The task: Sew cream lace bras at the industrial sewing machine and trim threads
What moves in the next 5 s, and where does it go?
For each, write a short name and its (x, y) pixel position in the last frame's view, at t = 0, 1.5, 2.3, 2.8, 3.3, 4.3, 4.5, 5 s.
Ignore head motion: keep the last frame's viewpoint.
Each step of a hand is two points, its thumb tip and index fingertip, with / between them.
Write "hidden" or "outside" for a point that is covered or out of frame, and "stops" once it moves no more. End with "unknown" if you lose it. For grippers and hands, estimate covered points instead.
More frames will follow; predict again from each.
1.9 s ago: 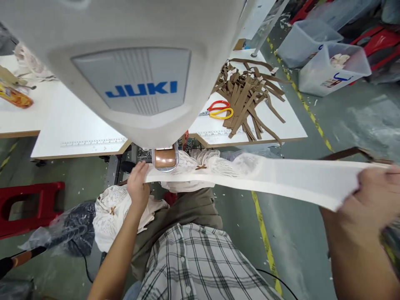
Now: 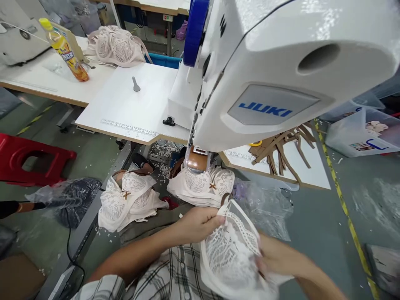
cream lace bra with brown straps: (233, 253) (226, 181) (236, 182) (237, 186) (247, 190) (230, 183) (228, 183) (225, 188)
left hand: (224, 220)/(219, 231) (213, 192)/(213, 195) (210, 194)/(212, 199) unknown
right hand: (251, 244)/(228, 236) (214, 197)/(218, 205) (217, 212)/(211, 210) (209, 208)/(210, 208) (220, 198)/(211, 194) (217, 189)/(213, 192) (215, 188)/(211, 191) (213, 158)/(230, 163)

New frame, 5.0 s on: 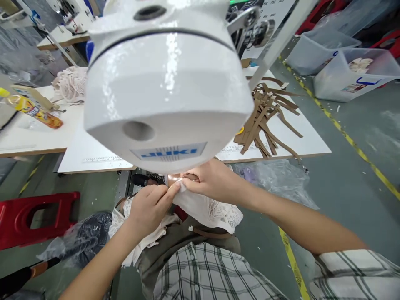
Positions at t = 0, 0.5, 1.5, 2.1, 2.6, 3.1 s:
cream lace bra with brown straps: (206, 208) (204, 204) (209, 199) (217, 200) (209, 196) (204, 236)
left hand: (166, 194)/(179, 184) (163, 192)/(176, 181) (172, 188)/(178, 175) (169, 187)/(176, 173) (167, 188)/(168, 179) (175, 206)/(181, 214)
right hand: (186, 178)/(201, 181) (190, 181)/(182, 176) (186, 165)/(176, 164) (188, 166)/(177, 160) (187, 168)/(179, 157) (190, 223)/(201, 233)

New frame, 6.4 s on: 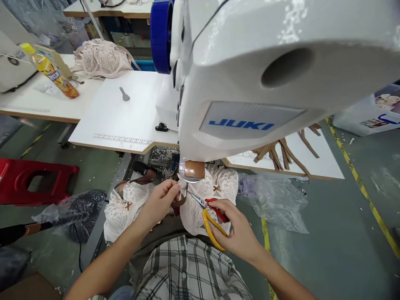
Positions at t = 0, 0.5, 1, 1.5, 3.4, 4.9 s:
cream lace bra with brown straps: (197, 212) (194, 212) (209, 212) (207, 218) (211, 188) (212, 198)
red and yellow scissors: (211, 216) (205, 215) (237, 153) hidden hidden hidden
left hand: (181, 184)/(178, 195) (179, 183)/(178, 193) (175, 184)/(182, 182) (207, 202)/(200, 212) (186, 170)/(187, 168) (183, 173)/(183, 168)
right hand: (211, 223)/(207, 205) (205, 215)/(199, 201) (239, 154)/(239, 147) (217, 212)/(198, 193) (202, 150)/(198, 154) (210, 164)/(207, 168)

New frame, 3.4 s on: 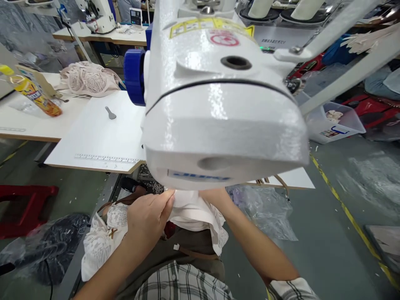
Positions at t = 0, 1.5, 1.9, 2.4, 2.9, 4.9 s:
cream lace bra with brown straps: (197, 215) (198, 226) (186, 227) (208, 253) (188, 269) (170, 260)
left hand: (171, 197)/(173, 193) (167, 200)/(169, 193) (136, 215)/(138, 214) (179, 234)/(178, 222) (182, 267)/(175, 265) (164, 264)/(163, 277)
right hand: (187, 174)/(183, 177) (194, 189)/(192, 192) (220, 217)/(223, 213) (230, 277)/(227, 280) (204, 283)/(192, 268) (160, 265)/(158, 259)

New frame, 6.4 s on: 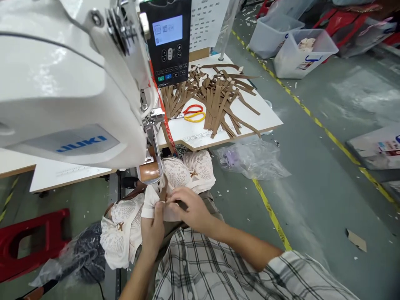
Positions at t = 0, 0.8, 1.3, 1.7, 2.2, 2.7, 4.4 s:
cream lace bra with brown straps: (159, 203) (151, 208) (153, 201) (156, 204) (156, 201) (157, 201) (170, 202)
left hand: (163, 203)/(166, 200) (158, 202)/(162, 199) (161, 202)/(162, 194) (167, 210)/(168, 208) (167, 204)/(167, 198) (163, 199)/(167, 202) unknown
right hand: (172, 205)/(172, 201) (170, 205)/(165, 206) (167, 201)/(163, 202) (174, 207)/(173, 210) (172, 203)/(173, 206) (175, 198)/(171, 200) (167, 195)/(163, 192)

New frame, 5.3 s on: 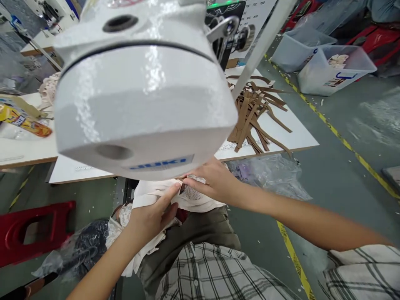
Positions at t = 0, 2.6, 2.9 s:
cream lace bra with brown straps: (178, 195) (187, 194) (189, 193)
left hand: (171, 203)/(178, 185) (177, 201)/(170, 179) (177, 201)/(156, 177)

